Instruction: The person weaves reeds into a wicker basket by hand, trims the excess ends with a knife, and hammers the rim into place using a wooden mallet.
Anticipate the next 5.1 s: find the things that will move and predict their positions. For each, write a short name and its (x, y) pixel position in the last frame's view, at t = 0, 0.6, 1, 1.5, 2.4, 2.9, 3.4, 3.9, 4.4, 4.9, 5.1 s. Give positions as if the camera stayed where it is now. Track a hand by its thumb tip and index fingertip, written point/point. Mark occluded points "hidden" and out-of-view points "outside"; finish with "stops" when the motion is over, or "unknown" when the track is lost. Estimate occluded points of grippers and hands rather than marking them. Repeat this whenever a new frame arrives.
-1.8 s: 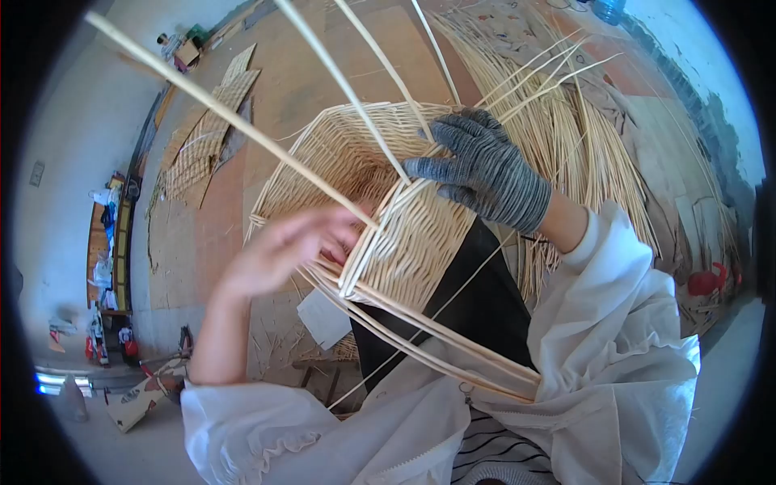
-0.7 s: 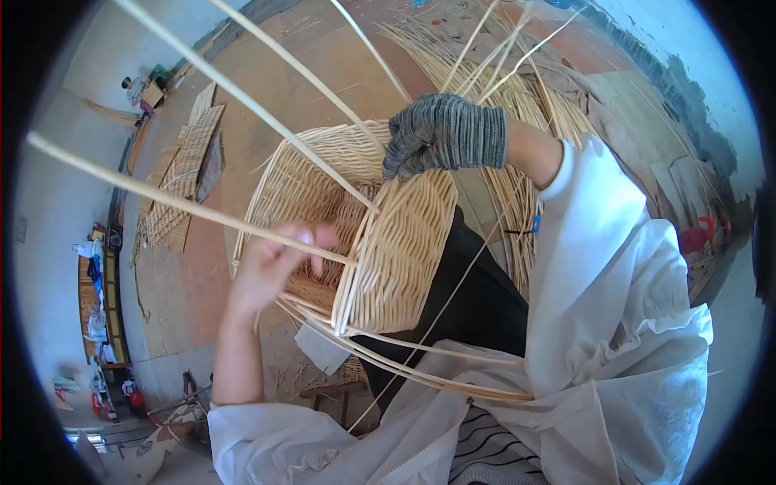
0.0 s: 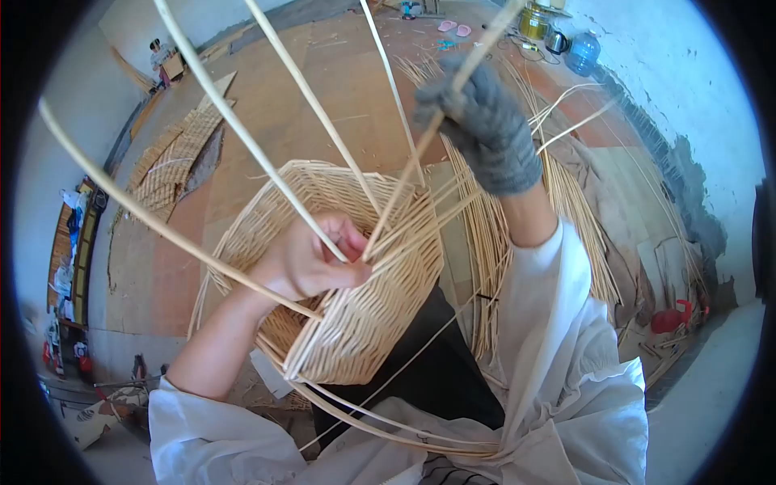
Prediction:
wicker basket: (330, 267) (343, 261) (336, 285) (325, 392) (313, 410) (320, 418) (296, 375) (279, 376) (286, 378) (284, 369) (280, 359)
left hand: (370, 273)/(361, 254) (365, 262)/(357, 248) (281, 338)/(289, 338) (314, 436)/(311, 425) (233, 403)/(237, 394) (252, 392)/(262, 376) (294, 347)/(300, 332) (295, 367)/(296, 338) (280, 334)/(299, 330) (317, 335)/(305, 315) (308, 332)/(300, 313)
right hand: (459, 99)/(440, 72) (487, 139)/(470, 126) (391, 286)/(392, 227) (306, 420)/(279, 363) (313, 424)/(301, 376) (273, 319)/(255, 298) (381, 213)/(376, 195) (328, 256)/(367, 243) (364, 292)/(343, 291) (373, 128)/(392, 116) (192, 225)/(161, 208)

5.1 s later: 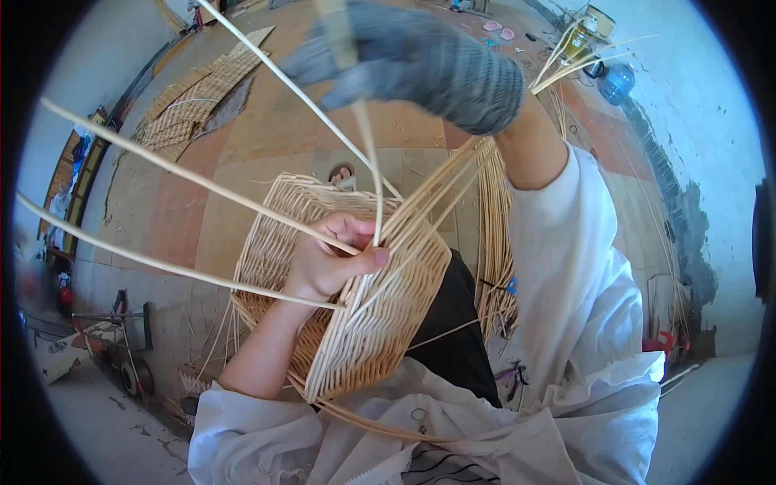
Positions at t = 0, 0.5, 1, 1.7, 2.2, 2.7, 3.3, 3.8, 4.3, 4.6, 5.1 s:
wicker basket: (339, 279) (358, 301) (377, 308) (383, 309) (379, 308) (388, 284) (371, 286) (379, 279) (357, 262) (440, 202) (451, 225)
left hand: (382, 251)/(374, 232) (349, 273)/(362, 251) (366, 324)/(342, 336) (309, 296)/(312, 278) (388, 261)/(392, 235) (419, 244)/(413, 217) (405, 236)/(405, 220) (425, 257)/(416, 222) (366, 188)/(374, 169) (385, 353)/(373, 299) (373, 275)/(363, 218)
right hand: (335, 90)/(299, 66) (399, 257)/(385, 215) (392, 240)/(389, 204) (400, 251)/(401, 216) (456, 260)/(435, 209) (429, 171)/(423, 159) (469, 264)/(451, 248) (461, 188)/(457, 169) (447, 241)/(425, 187) (493, 219)/(520, 208) (516, 265)/(547, 243)

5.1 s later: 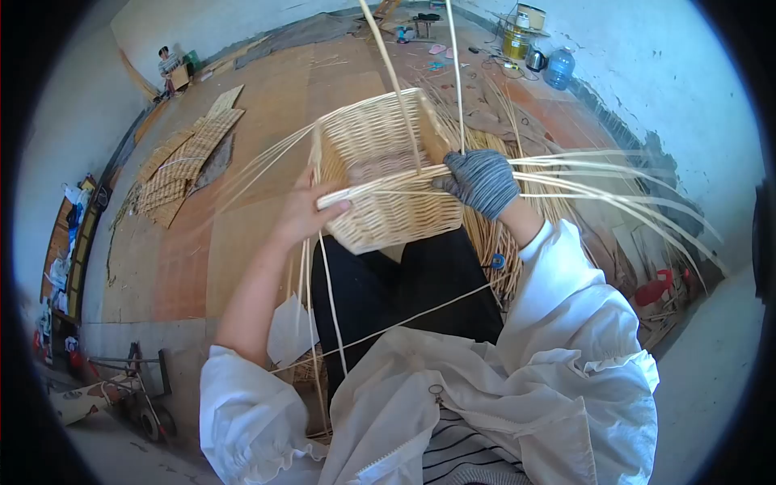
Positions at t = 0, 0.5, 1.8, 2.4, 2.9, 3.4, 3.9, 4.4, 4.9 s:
wicker basket: (386, 170) (386, 171) (341, 187) (352, 182) (358, 172) (386, 178) (384, 188) (382, 186) (384, 175)
left hand: (345, 214)/(334, 181) (354, 173)/(336, 170) (286, 205)/(288, 196) (398, 193)/(402, 175) (394, 187)/(394, 175) (398, 178)/(394, 172) (393, 167)/(387, 164) (395, 164)/(391, 161) (398, 172)/(394, 167)
right hand: (436, 184)/(457, 168) (414, 161)/(447, 152) (399, 214)/(425, 184) (425, 171)/(419, 158) (421, 174)/(412, 168) (412, 177)/(407, 175) (446, 188)/(443, 173) (440, 187)/(440, 174) (455, 163)/(440, 155)

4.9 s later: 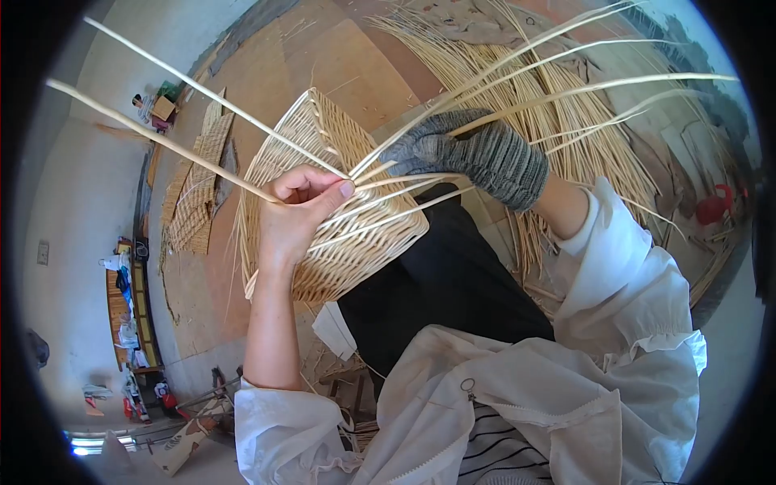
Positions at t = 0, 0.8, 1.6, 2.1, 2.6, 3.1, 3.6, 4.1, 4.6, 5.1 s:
wicker basket: (330, 200) (278, 220) (279, 197) (268, 195) (279, 199) (287, 212) (284, 230) (292, 218) (353, 214) (373, 193)
thin reed strand: hidden hidden (284, 106) (257, 102) (252, 137) (246, 139) (219, 144) (241, 142) (313, 156) (330, 127)
left hand: (347, 187)/(341, 182) (349, 200)/(342, 193) (363, 206)/(352, 199) (351, 216)/(341, 190) (359, 222)/(315, 161) (316, 283)/(303, 231) (290, 291)/(275, 275) (305, 275)/(300, 265) (373, 302)/(362, 288) (390, 193)/(392, 181)
right hand: (420, 153)/(398, 141) (406, 195)/(376, 199) (346, 179)/(356, 169) (350, 182)/(359, 178) (354, 176)/(364, 173) (383, 231)/(351, 192) (387, 214)/(349, 171) (392, 203)/(344, 156) (447, 254)/(426, 236) (453, 257)/(432, 236)

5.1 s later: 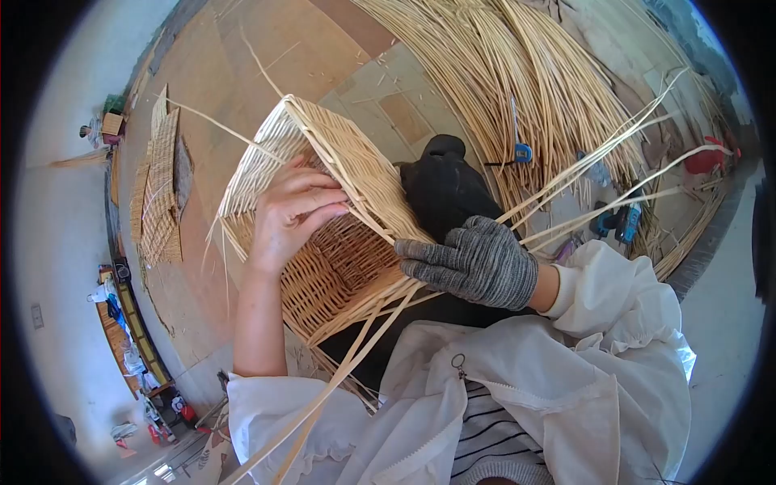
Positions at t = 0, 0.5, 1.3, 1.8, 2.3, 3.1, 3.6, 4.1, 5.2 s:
wicker basket: (321, 218) (326, 224) (335, 245) (341, 245) (325, 272) (304, 254) (319, 235) (327, 231) (338, 205)
thin reed strand: (249, 142) (234, 275) (356, 338) (351, 359) (212, 466) hidden hidden hidden hidden
left hand: (344, 210)/(343, 194) (328, 217)/(315, 210) (381, 231)/(367, 221) (395, 246)/(391, 259) (264, 458)/(264, 450) (322, 252)/(325, 236) (353, 215)/(344, 209) (360, 224)/(358, 219) (424, 215)/(399, 216)
right hand: (436, 281)/(407, 265) (441, 282)/(404, 263) (422, 264)/(398, 255) (431, 270)/(410, 265) (428, 244)/(403, 226) (422, 280)/(405, 262) (421, 275)/(387, 255) (432, 272)/(414, 266) (434, 276)/(423, 243)

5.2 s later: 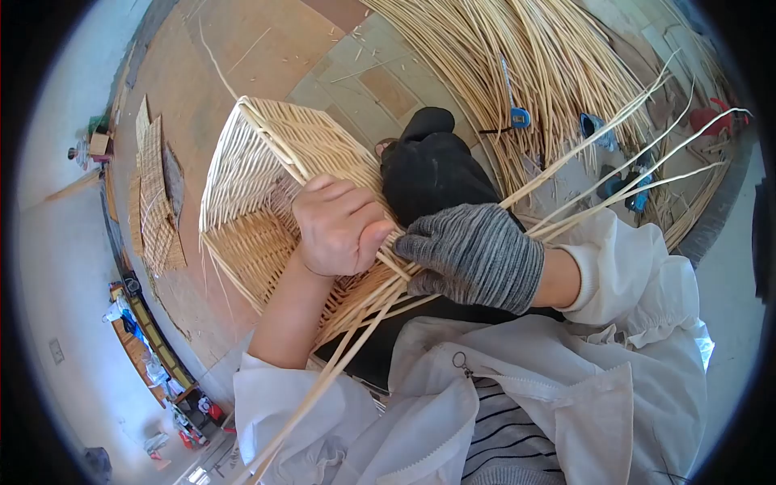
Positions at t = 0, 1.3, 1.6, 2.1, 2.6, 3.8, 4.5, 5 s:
wicker basket: (301, 218) (285, 286) (285, 285) (286, 274) (292, 260) (280, 259) (283, 249) (247, 303)
left hand: (400, 220)/(374, 220) (333, 298)/(326, 286) (337, 301)/(320, 281) (316, 259)/(320, 244) (365, 283)/(341, 260) (382, 291)/(363, 276) (373, 282)/(361, 271) (147, 315)/(140, 303)
right hand: (422, 283)/(407, 246) (398, 330)/(388, 316) (398, 248)/(412, 244) (253, 151)/(257, 122) (462, 192)/(441, 172) (289, 201)/(305, 194) (249, 193)/(264, 193) (151, 230)/(174, 234)

